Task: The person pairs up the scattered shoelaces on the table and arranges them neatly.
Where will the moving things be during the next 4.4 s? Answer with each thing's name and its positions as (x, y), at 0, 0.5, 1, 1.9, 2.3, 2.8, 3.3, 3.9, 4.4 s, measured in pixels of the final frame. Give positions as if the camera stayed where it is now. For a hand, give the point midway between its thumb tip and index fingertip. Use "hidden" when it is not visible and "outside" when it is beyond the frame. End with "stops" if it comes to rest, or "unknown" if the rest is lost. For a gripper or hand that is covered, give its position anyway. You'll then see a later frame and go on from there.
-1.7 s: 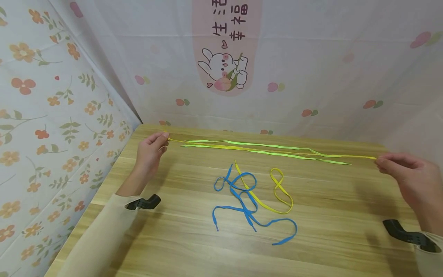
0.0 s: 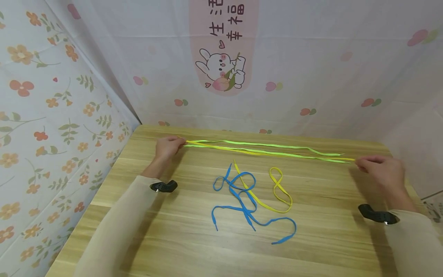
left hand: (186, 141) (188, 142) (187, 146) (183, 150) (180, 150) (191, 152) (216, 156) (234, 164) (236, 164)
right hand: (360, 162) (354, 163) (355, 166) (356, 168) (362, 170) (360, 169) (334, 171) (298, 190) (290, 202)

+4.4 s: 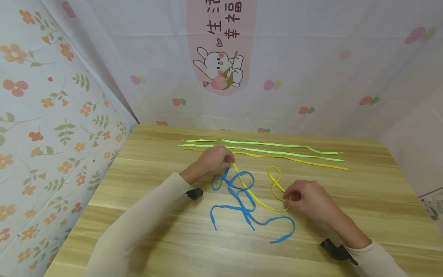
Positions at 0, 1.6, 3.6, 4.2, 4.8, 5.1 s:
yellow shoelace: (281, 211) (268, 194) (275, 167) (269, 161) stops
left hand: (234, 163) (205, 163) (169, 157) (172, 153) (179, 153) (181, 154)
right hand: (288, 201) (341, 188) unknown

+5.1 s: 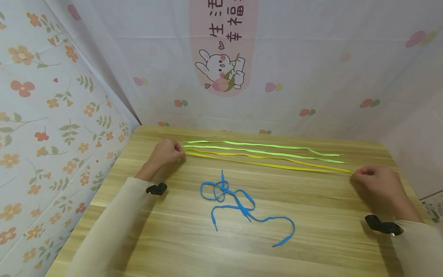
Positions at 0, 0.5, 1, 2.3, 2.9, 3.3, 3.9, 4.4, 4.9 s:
blue shoelace: (218, 189) (218, 189) (218, 189) (218, 189) (218, 189) (224, 189) (223, 188) (215, 184) (209, 183)
left hand: (182, 155) (184, 155) (185, 155) (198, 168) (215, 190) (219, 199) (216, 196) (203, 179) (198, 177)
right hand: (361, 176) (357, 176) (356, 175) (340, 179) (310, 197) (289, 224) (279, 244) (290, 237) (317, 209)

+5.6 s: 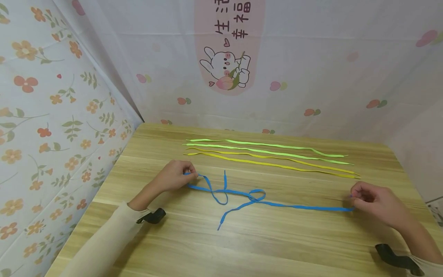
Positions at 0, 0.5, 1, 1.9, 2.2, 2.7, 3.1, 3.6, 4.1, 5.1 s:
blue shoelace: (270, 203) (280, 205) (280, 205) (280, 205) (281, 205) (280, 206) (280, 207) (280, 207) (282, 170) (280, 161)
left hand: (198, 177) (195, 177) (198, 178) (231, 221) (228, 219) (222, 215) (212, 202) (200, 178) (194, 160) (186, 152)
right hand: (356, 200) (362, 198) (359, 197) (360, 198) (359, 196) (364, 197) (370, 196) (375, 185) (385, 172) (388, 170)

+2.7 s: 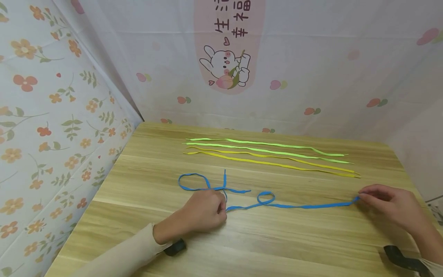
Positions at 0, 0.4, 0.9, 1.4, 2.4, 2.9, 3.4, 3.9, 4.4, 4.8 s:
blue shoelace: (280, 205) (280, 206) (280, 207) (282, 169) (281, 160) (280, 159) (273, 165) (271, 169) stops
left hand: (222, 214) (212, 201) (200, 177) (194, 159) (186, 151) (181, 151) (185, 156) stops
right hand: (364, 196) (370, 195) (375, 184) (385, 171) (388, 169) (387, 170) (366, 170) (363, 172) (359, 177) (361, 181)

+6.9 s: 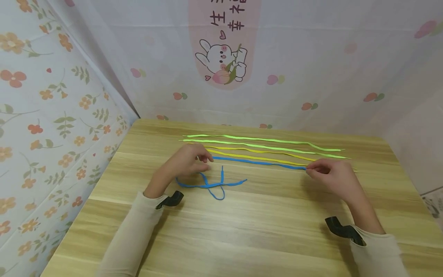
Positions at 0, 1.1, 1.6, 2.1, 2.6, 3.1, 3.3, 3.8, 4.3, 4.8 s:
blue shoelace: (208, 185) (208, 185) (210, 186) (211, 186) (216, 184) (222, 186) (222, 192) (237, 198) (258, 189) (268, 183)
left hand: (212, 165) (222, 172) (223, 172) (219, 175) (215, 173) (207, 172) (202, 170) (186, 165) (180, 164) (176, 163)
right hand: (310, 171) (261, 184) (248, 184) (249, 184) (257, 186) (279, 184) (293, 182) (331, 181) (350, 184) (364, 185)

